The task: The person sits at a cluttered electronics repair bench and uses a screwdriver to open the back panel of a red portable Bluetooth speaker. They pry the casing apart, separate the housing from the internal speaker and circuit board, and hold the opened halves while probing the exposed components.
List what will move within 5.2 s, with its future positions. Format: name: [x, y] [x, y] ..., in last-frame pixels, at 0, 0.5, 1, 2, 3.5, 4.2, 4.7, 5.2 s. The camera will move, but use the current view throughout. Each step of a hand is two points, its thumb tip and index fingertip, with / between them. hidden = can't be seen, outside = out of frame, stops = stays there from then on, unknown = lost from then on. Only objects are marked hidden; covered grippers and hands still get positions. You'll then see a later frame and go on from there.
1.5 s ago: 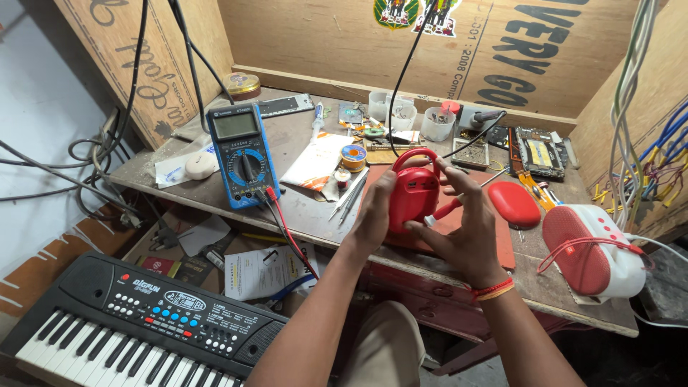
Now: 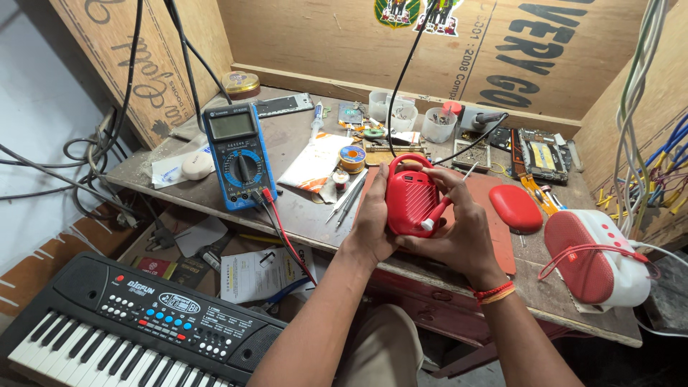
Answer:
red speaker body with driver and circuit board: [396, 201] [394, 199] [405, 198] [401, 190] [409, 197] stops
red speaker back cover: [415, 198] [413, 196] [441, 187] [450, 212] stops
red screwdriver with white cap: [445, 202] [450, 199] [475, 199] [510, 215] [432, 213] [470, 203] [451, 206] [446, 206]
left hand: [379, 165]/[420, 166] [379, 164]/[420, 166] [372, 163]/[417, 162] [356, 161]/[419, 161] [380, 166]/[421, 174] [369, 166]/[421, 167] stops
right hand: [398, 240]/[430, 171] [403, 239]/[436, 168] [427, 227]/[463, 162] [468, 221]/[493, 187] [421, 217]/[412, 178] [453, 201]/[457, 172] [439, 193]/[439, 170] [441, 206]/[431, 173]

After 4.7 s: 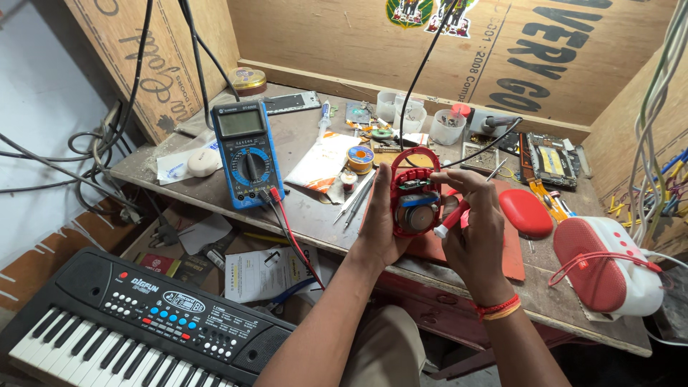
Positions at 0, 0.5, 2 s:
right hand: [449, 196]/[451, 173] [451, 210]/[442, 176] [427, 184]/[436, 176]

